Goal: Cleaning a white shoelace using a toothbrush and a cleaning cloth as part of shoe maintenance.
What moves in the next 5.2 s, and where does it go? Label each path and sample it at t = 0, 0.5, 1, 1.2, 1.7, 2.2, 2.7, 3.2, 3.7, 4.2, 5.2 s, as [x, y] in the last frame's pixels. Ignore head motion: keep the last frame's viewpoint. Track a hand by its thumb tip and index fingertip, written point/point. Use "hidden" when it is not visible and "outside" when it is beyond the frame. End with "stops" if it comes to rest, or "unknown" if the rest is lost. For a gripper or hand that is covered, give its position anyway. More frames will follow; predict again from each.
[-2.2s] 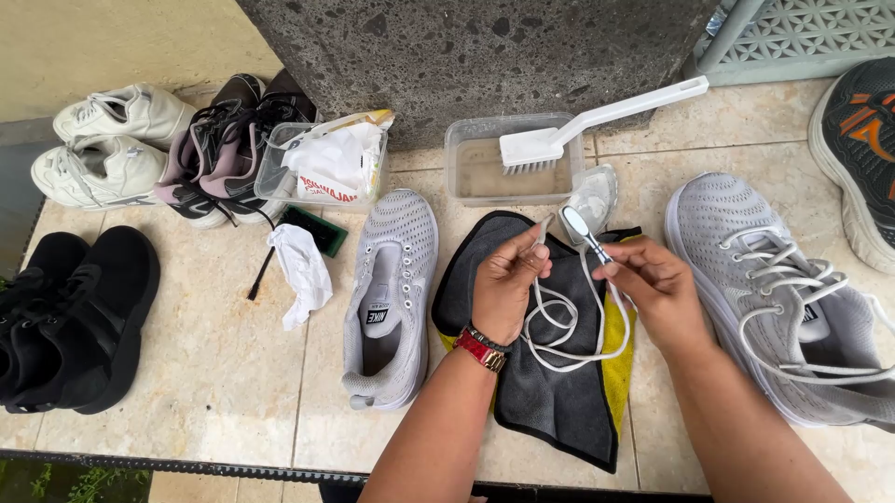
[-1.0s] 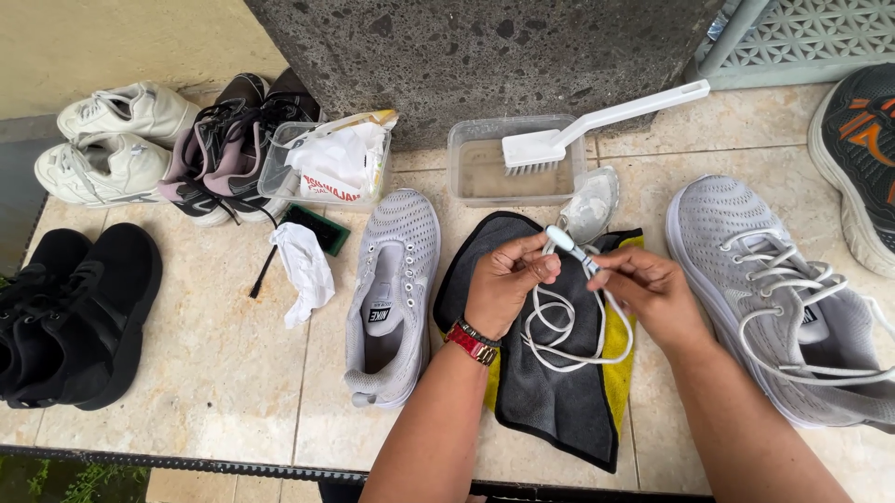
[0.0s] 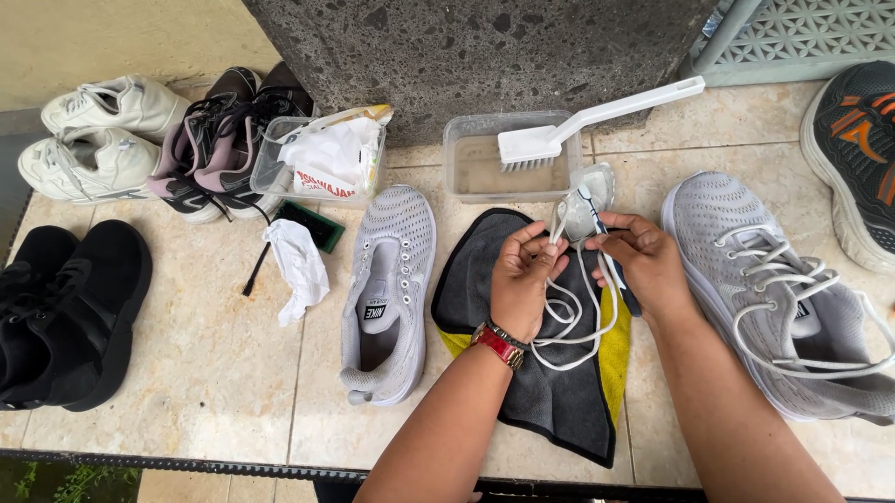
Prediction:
white and dark blue toothbrush: [607, 249] [605, 250] [593, 272] [580, 264] [590, 255] [581, 271] [583, 267] [584, 267] [579, 273] [591, 259] [586, 265]
left hand: [554, 247]/[544, 226] [555, 247]/[547, 229] [540, 242]/[528, 220] [542, 243]/[532, 221] [539, 245]/[537, 224] [532, 245]/[533, 225] [530, 247]/[536, 228] [530, 246]/[535, 224] [532, 245]/[538, 227] [534, 250]/[540, 229] [538, 249]/[545, 225]
right hand: [601, 239]/[601, 221] [601, 245]/[600, 228] [600, 276]/[590, 251] [583, 273]/[576, 253] [593, 266]/[586, 246] [591, 281]/[580, 261] [591, 276]/[580, 255] [594, 277]/[582, 257] [585, 281]/[576, 263] [596, 269]/[590, 251] [594, 273]/[584, 255]

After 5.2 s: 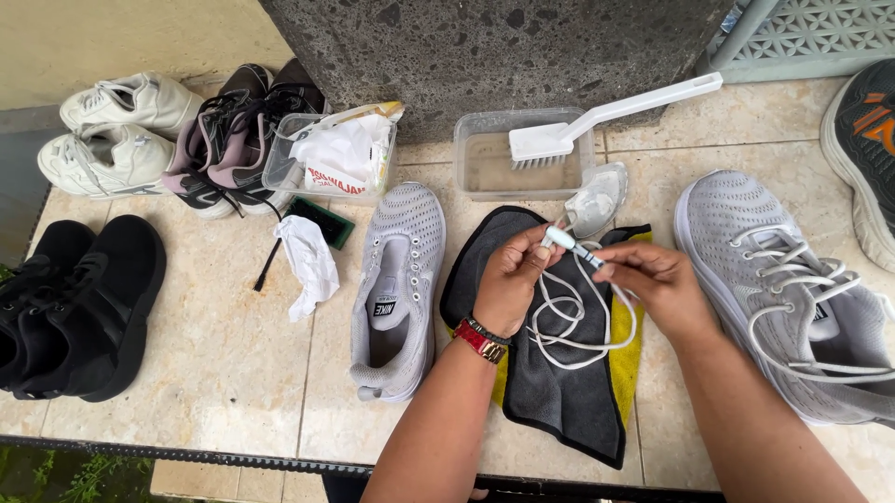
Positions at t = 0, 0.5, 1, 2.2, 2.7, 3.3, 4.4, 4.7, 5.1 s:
white and dark blue toothbrush: [597, 263] [604, 256] [635, 238] [633, 250] [595, 271] [587, 263] [584, 268] [594, 256] [587, 266]
left hand: [548, 246]/[556, 222] [547, 251]/[555, 223] [544, 247]/[552, 222] [549, 240]/[550, 219] [529, 239]/[531, 206] [527, 243]/[540, 214] [538, 250]/[552, 223] [540, 252]/[549, 222] [531, 250]/[546, 221]
right hand: [604, 271]/[595, 253] [611, 263]/[602, 246] [634, 244]/[633, 219] [638, 257]/[630, 230] [600, 276]/[588, 250] [591, 270]/[581, 250] [592, 281]/[583, 259] [598, 265]/[590, 244] [598, 277]/[588, 255]

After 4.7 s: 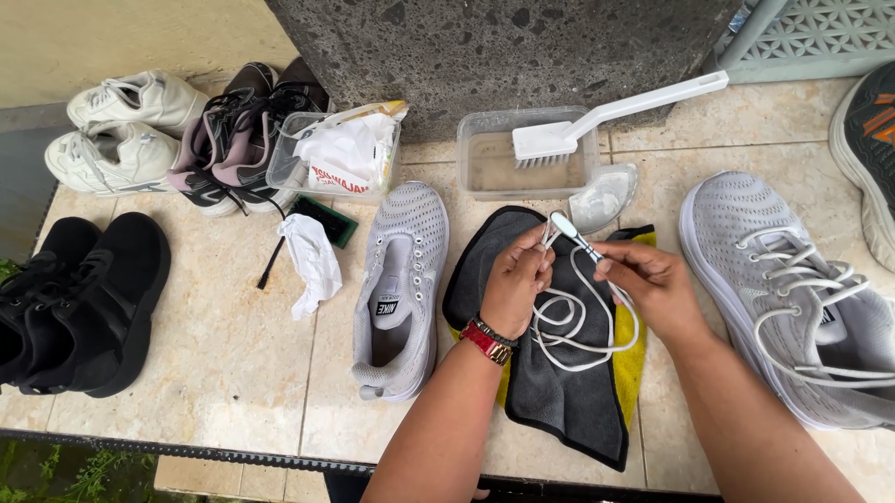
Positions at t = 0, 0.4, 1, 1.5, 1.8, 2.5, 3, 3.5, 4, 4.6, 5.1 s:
white and dark blue toothbrush: [597, 257] [590, 267] [589, 279] [591, 262] [592, 260] [584, 203] [585, 188] [590, 254] [593, 263] [602, 259] [604, 251]
white shoelace: [572, 312] [569, 312] [569, 311] [569, 311] [569, 310] [568, 292] [564, 291] [571, 297] [572, 303] stops
left hand: [543, 253]/[553, 223] [535, 250]/[549, 222] [533, 253]/[551, 225] [536, 252]/[550, 223] [538, 253]/[554, 224] [527, 231]/[522, 206] [527, 228]/[518, 206] [541, 235]/[536, 211] [548, 245]/[542, 211] [554, 257]/[553, 226] [553, 257]/[557, 221]
right hand: [601, 266]/[593, 245] [601, 278]/[591, 256] [598, 288]/[586, 265] [603, 277]/[592, 255] [600, 269]/[590, 246] [587, 207]/[580, 191] [585, 200]/[581, 172] [599, 260]/[586, 249] [611, 275]/[599, 257] [605, 262]/[597, 249] [611, 258]/[603, 245]

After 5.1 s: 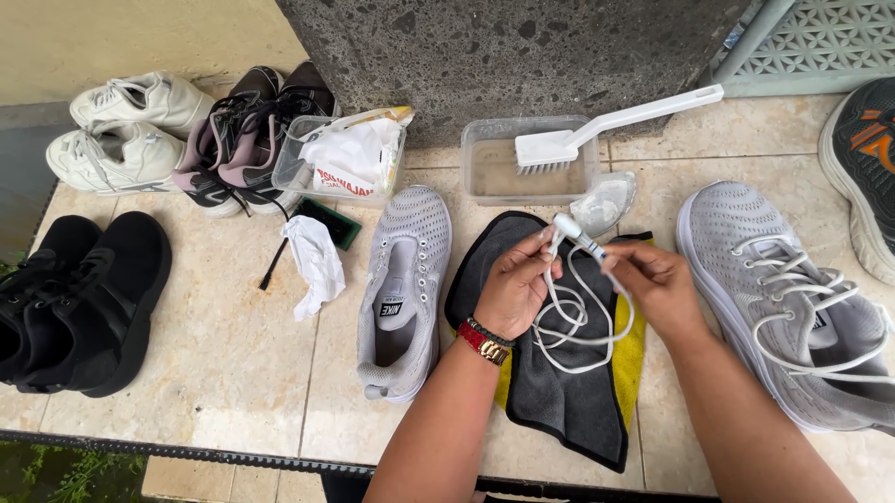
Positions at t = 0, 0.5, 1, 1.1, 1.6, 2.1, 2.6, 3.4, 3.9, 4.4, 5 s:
white and dark blue toothbrush: [601, 256] [606, 252] [611, 255] [603, 270] [592, 272] [596, 274] [596, 267] [602, 246] [595, 268] [591, 272] [615, 253]
left hand: [552, 261]/[556, 226] [553, 264]/[556, 224] [543, 257]/[542, 219] [540, 252]/[537, 217] [550, 252]/[536, 213] [545, 254]/[530, 212] [550, 256]/[539, 213] [559, 263]/[544, 212] [558, 262]/[550, 218] [556, 259]/[547, 213] [575, 271]/[575, 229]
right hand: [608, 263]/[601, 250] [609, 258]/[604, 245] [617, 262]/[609, 249] [608, 275]/[599, 260] [598, 280]/[590, 266] [603, 281]/[595, 267] [606, 278]/[597, 263] [608, 254]/[601, 241] [609, 279]/[600, 264] [604, 281]/[595, 266] [621, 261]/[609, 238]

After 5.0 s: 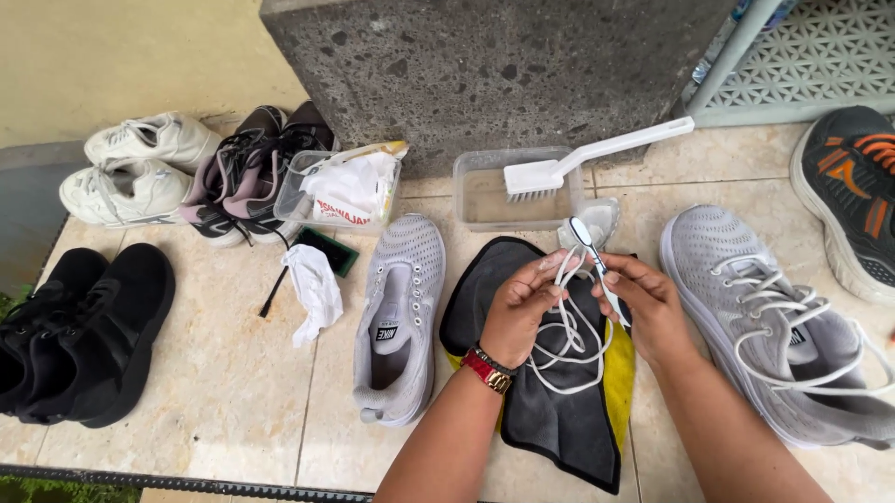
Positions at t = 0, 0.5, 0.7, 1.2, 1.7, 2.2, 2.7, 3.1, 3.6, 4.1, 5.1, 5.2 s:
white and dark blue toothbrush: [603, 272] [582, 280] [574, 286] [576, 283] [575, 285] [575, 292] [572, 287] [570, 284] [570, 282] [568, 282] [571, 284] [574, 278]
left hand: [564, 290]/[562, 250] [557, 275]/[563, 266] [554, 275]/[551, 261] [532, 263]/[533, 252] [538, 266]/[542, 265] [514, 257]/[518, 259] [541, 267]/[534, 259] [542, 266]/[532, 256] [540, 264]/[534, 258] [543, 265]/[534, 251] [538, 267]/[528, 252] [545, 272]/[536, 256]
right hand: [608, 279]/[596, 258] [587, 286]/[581, 265] [578, 291]/[568, 273] [581, 289]/[573, 274] [582, 289]/[573, 276] [587, 301]/[576, 285] [579, 294]/[571, 281] [574, 289]/[566, 276] [574, 287]/[567, 274] [576, 289]/[569, 278] stops

